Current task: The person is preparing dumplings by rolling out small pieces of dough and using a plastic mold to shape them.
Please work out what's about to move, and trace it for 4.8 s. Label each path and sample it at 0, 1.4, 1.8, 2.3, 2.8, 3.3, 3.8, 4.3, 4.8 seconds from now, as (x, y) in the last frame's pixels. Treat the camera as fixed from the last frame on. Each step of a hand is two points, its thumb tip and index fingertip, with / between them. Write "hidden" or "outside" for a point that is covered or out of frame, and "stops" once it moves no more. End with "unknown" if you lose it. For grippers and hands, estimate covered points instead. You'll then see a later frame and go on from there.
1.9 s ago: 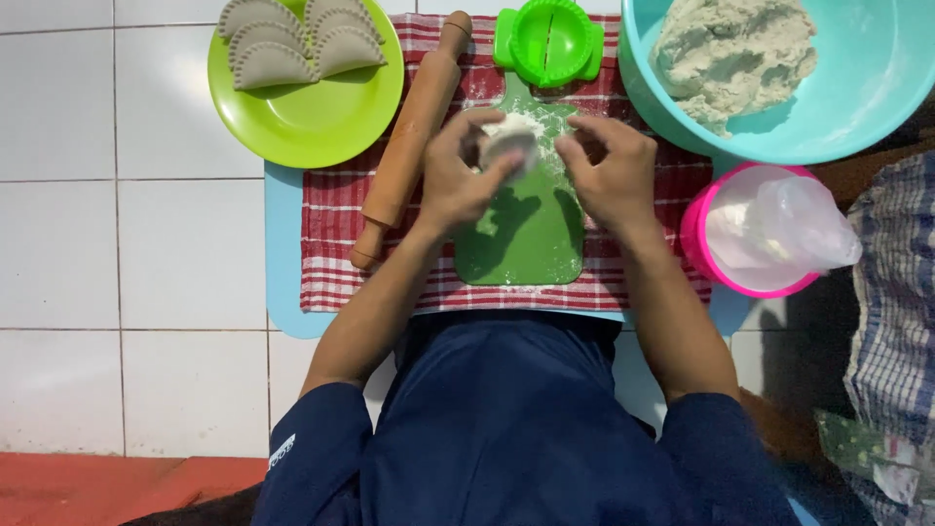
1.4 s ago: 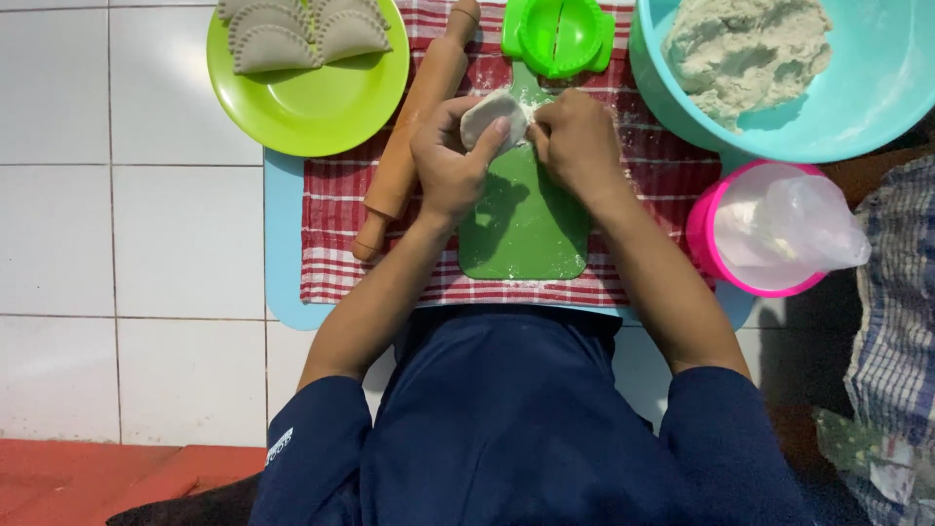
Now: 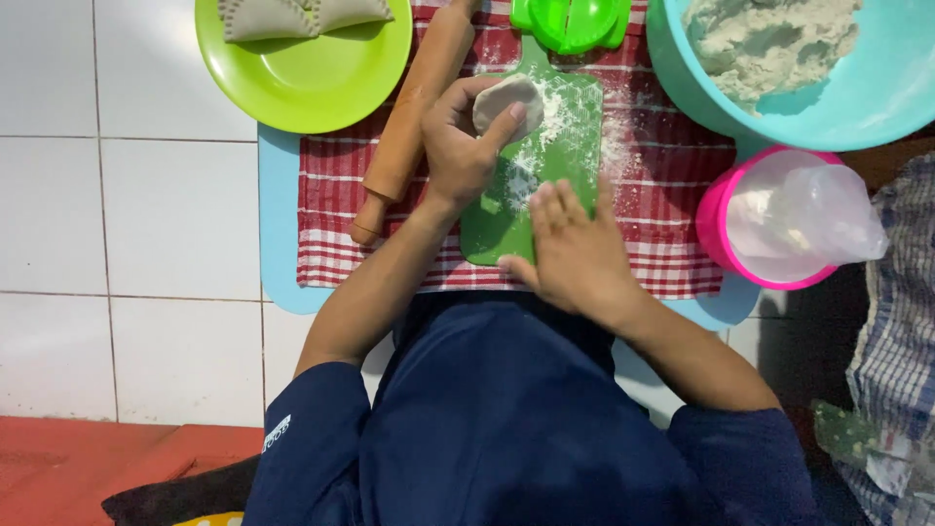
small flat piece of dough: (507, 108) (541, 179) (542, 182) (542, 182) (541, 182) (539, 178) (545, 184) stops
wooden rolling pin: (419, 105) (419, 105) (419, 105) (419, 99) (422, 92) (509, 83) (527, 144) (538, 202) (537, 190)
left hand: (520, 108)/(507, 87) (550, 190)/(550, 159) (549, 217)/(541, 152) (453, 151)/(391, 126) (443, 123)/(382, 134) (477, 155)/(422, 127) (509, 172)/(489, 125) (537, 258)/(503, 154) (537, 254)/(501, 139)
right hand: (497, 258)/(531, 191) (560, 130)/(560, 112) (550, 106)/(560, 117) (547, 170)/(551, 164) (520, 224)/(539, 153) (538, 210)/(527, 162) (599, 125)/(621, 95) (578, 221)/(627, 169) (581, 196)/(625, 144)

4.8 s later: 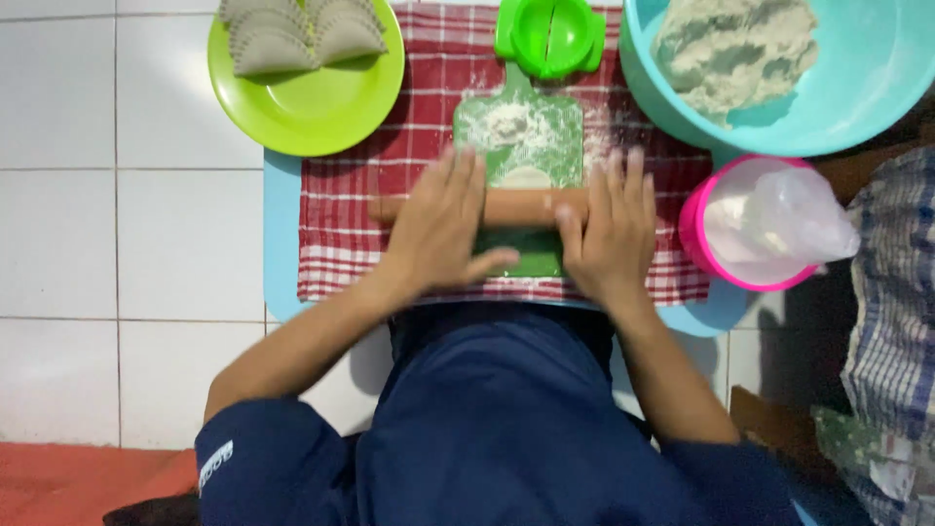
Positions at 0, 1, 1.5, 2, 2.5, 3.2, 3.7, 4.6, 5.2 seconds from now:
wooden rolling pin: (514, 207) (511, 178) (508, 197) (508, 221) (511, 237) (514, 232) (512, 237) (504, 190) (515, 234)
left hand: (519, 268)/(482, 163) (526, 191)/(496, 105) (518, 229)/(488, 140) (514, 287)/(490, 183) (525, 325)/(496, 215) (523, 300)/(498, 199) (523, 320)/(499, 213) (512, 201)/(473, 109) (524, 309)/(496, 201)
right hand: (558, 212)/(596, 164) (539, 148)/(587, 88) (534, 178)/(587, 119) (532, 226)/(586, 164) (543, 243)/(596, 185) (543, 227)/(597, 170) (539, 240)/(600, 184) (532, 140)/(581, 84) (548, 238)/(586, 178)

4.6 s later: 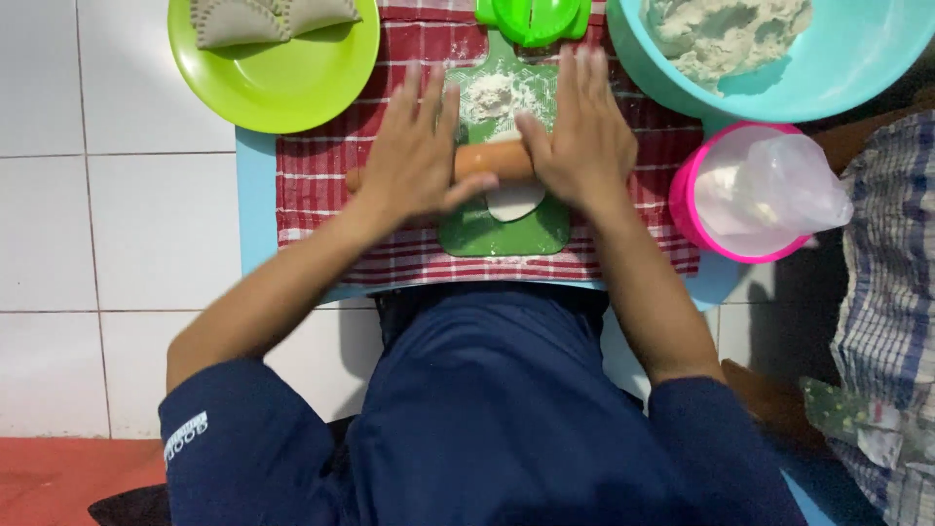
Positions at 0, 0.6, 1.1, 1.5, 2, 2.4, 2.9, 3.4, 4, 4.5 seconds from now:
small flat piece of dough: (513, 177) (513, 177) (513, 177) (513, 177) (513, 177) (513, 177) (513, 177) (498, 168) (538, 175) (510, 172)
wooden rolling pin: (491, 164) (503, 208) (500, 192) (498, 190) (498, 190) (498, 190) (499, 188) (501, 203) (494, 230) (462, 122)
left hand: (499, 174)/(456, 76) (514, 286)/(483, 174) (509, 247)/(474, 150) (502, 231)/(473, 148) (497, 221)/(472, 150) (495, 221)/(471, 150) (498, 216)/(474, 150) (484, 200)/(487, 171) (453, 218)/(473, 202) (429, 161)/(399, 103)
right hand: (519, 108)/(569, 46) (538, 212)/(576, 148) (539, 185)/(533, 171) (529, 166)/(532, 160) (529, 176)/(528, 163) (543, 174)/(542, 173) (563, 168)/(590, 121) (512, 152)/(509, 135) (556, 169)/(552, 146) (537, 167)/(545, 141)

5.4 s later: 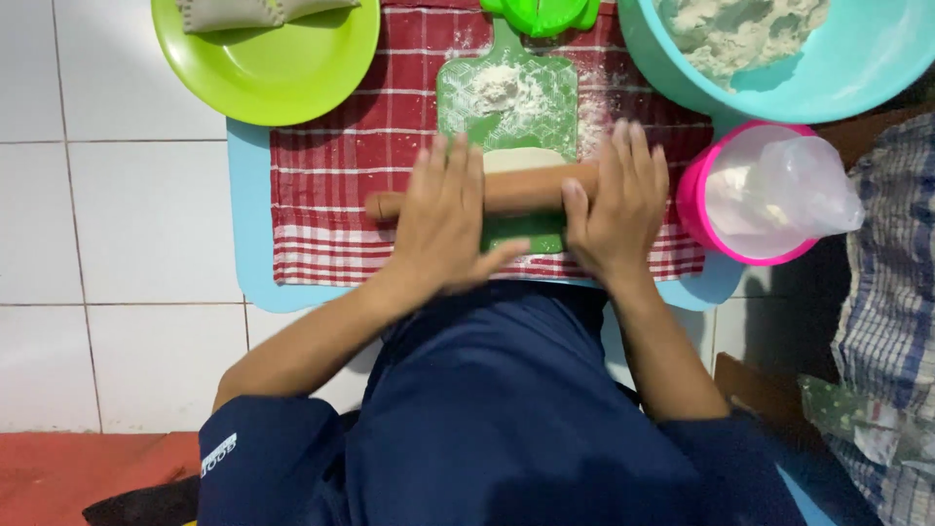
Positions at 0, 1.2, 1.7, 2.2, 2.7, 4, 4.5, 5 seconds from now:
wooden rolling pin: (514, 191) (510, 162) (508, 180) (519, 217) (512, 199) (522, 219) (512, 175) (520, 219)
left hand: (532, 252)/(478, 151) (512, 187)/(468, 90) (516, 219)/(472, 106) (524, 326)/(497, 198) (508, 264)/(490, 161) (530, 338)/(498, 211) (523, 232)/(485, 116) (515, 258)/(509, 200)
right hand: (564, 185)/(602, 137) (554, 114)/(593, 63) (553, 130)/(594, 72) (561, 213)/(611, 155) (560, 177)/(593, 127) (542, 220)/(606, 147) (531, 147)/(591, 63) (542, 178)/(543, 145)

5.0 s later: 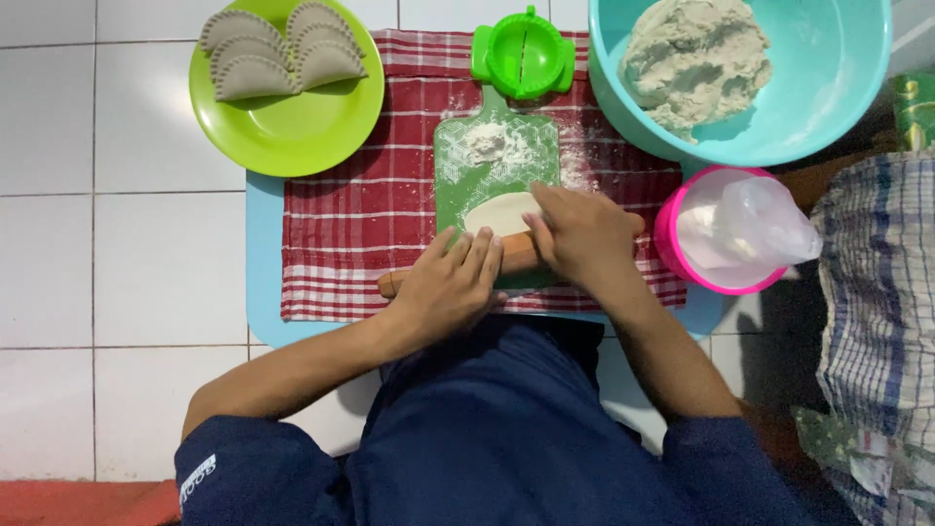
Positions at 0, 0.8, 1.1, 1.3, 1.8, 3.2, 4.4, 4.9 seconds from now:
small flat piece of dough: (504, 226) (507, 231) (535, 203) (494, 193) (498, 215) stops
wooden rolling pin: (511, 254) (491, 269) (480, 285) (488, 232) (495, 182) (487, 177) (491, 218) (497, 233)
left hand: (507, 290)/(500, 237) (477, 265)/(467, 255) (453, 292)/(438, 257) (443, 267)/(429, 206) (479, 212)/(459, 175) (496, 177)/(446, 95) (489, 278)/(466, 184) (500, 302)/(453, 205)
right hand: (529, 217)/(530, 188) (530, 208)/(517, 211) (537, 189)/(543, 185) (531, 196)/(529, 191) (548, 148)/(551, 148) (526, 115)/(572, 72) (524, 200)/(576, 144) (535, 241)/(574, 179)

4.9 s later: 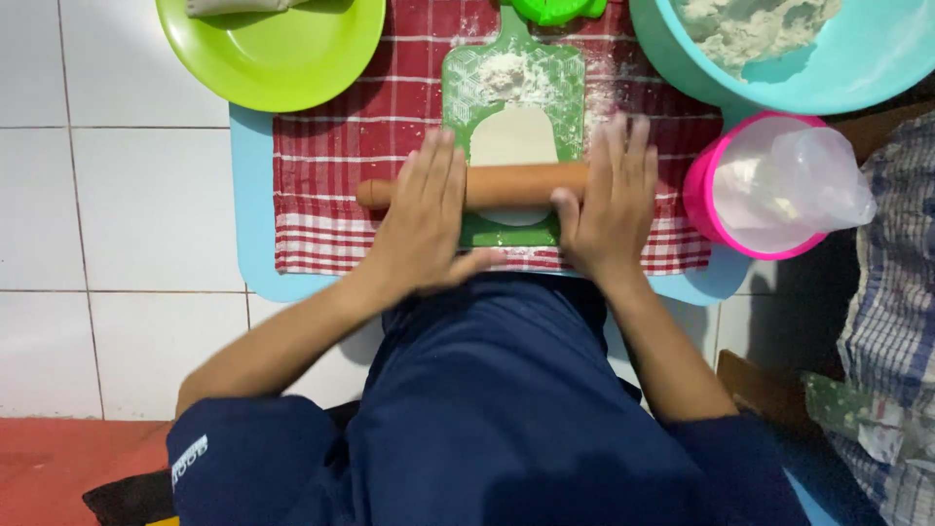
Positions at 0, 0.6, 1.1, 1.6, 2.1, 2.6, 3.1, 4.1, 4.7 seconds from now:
small flat piece of dough: (513, 165) (513, 165) (501, 174) (532, 200) (566, 130) (513, 174) stops
wooden rolling pin: (510, 187) (514, 224) (510, 220) (498, 265) (517, 192) (499, 127) (509, 175) (503, 153) (510, 172)
left hand: (511, 265)/(461, 153) (490, 287)/(460, 223) (477, 228)/(475, 219) (474, 248)/(471, 248) (446, 251)/(413, 166) (468, 168)/(442, 127) (531, 205)/(472, 118) (512, 178)/(473, 70) (516, 221)/(480, 112)
right hand: (552, 198)/(600, 126) (571, 216)/(580, 187) (510, 146)/(522, 125) (561, 164)/(561, 159) (618, 167)/(599, 129) (606, 138)/(609, 144) (553, 153)/(588, 94) (548, 109)/(602, 35) (560, 136)/(608, 69)

